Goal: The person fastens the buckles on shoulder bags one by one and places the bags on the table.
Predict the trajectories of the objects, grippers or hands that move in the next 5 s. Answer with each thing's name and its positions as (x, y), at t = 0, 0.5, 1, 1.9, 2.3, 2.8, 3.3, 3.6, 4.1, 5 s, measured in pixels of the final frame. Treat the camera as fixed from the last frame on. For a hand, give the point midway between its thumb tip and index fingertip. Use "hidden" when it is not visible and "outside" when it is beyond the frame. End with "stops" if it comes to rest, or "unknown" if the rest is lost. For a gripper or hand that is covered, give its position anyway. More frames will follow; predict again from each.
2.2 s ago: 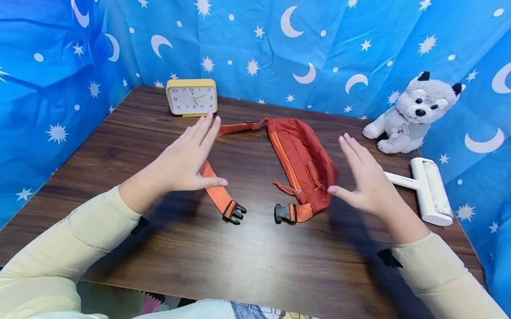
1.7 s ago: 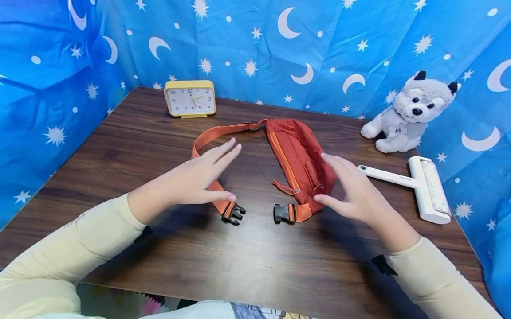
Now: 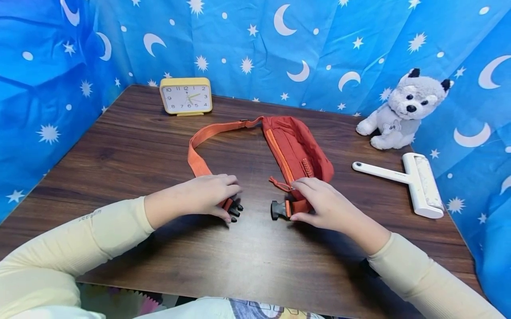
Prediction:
left hand: (241, 206) (232, 212) (228, 212) (227, 211) (228, 209) (231, 202) (234, 197) (235, 195) (238, 193) (243, 192)
right hand: (294, 201) (288, 209) (287, 211) (289, 212) (289, 211) (291, 206) (292, 204) (292, 204) stops

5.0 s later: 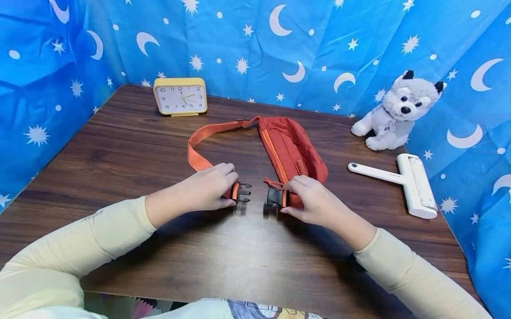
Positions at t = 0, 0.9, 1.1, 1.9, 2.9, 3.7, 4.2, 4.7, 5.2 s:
left hand: (238, 194) (242, 194) (244, 194) (247, 194) (250, 195) (253, 196) (253, 196) stops

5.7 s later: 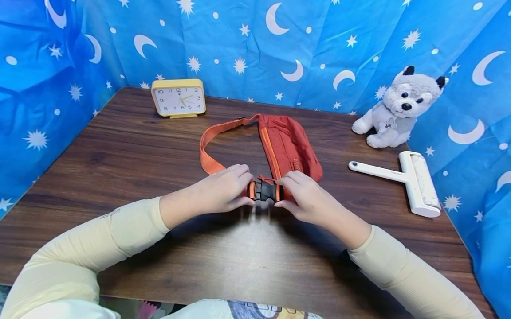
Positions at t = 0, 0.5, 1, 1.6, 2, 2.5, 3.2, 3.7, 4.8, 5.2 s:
right hand: (279, 195) (278, 194) (278, 193) (278, 193) (277, 192) (278, 192) (278, 193) (278, 193) (274, 194) (269, 201)

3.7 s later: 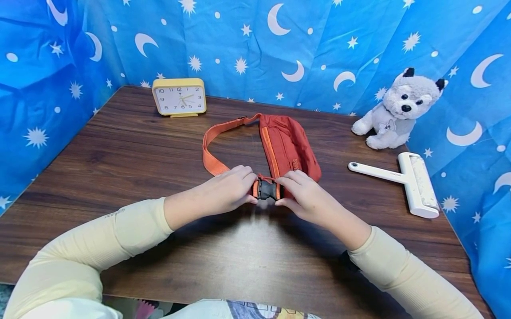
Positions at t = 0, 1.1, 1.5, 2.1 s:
left hand: (261, 191) (259, 193) (253, 201) (250, 208)
right hand: (279, 193) (275, 194) (270, 201) (269, 208)

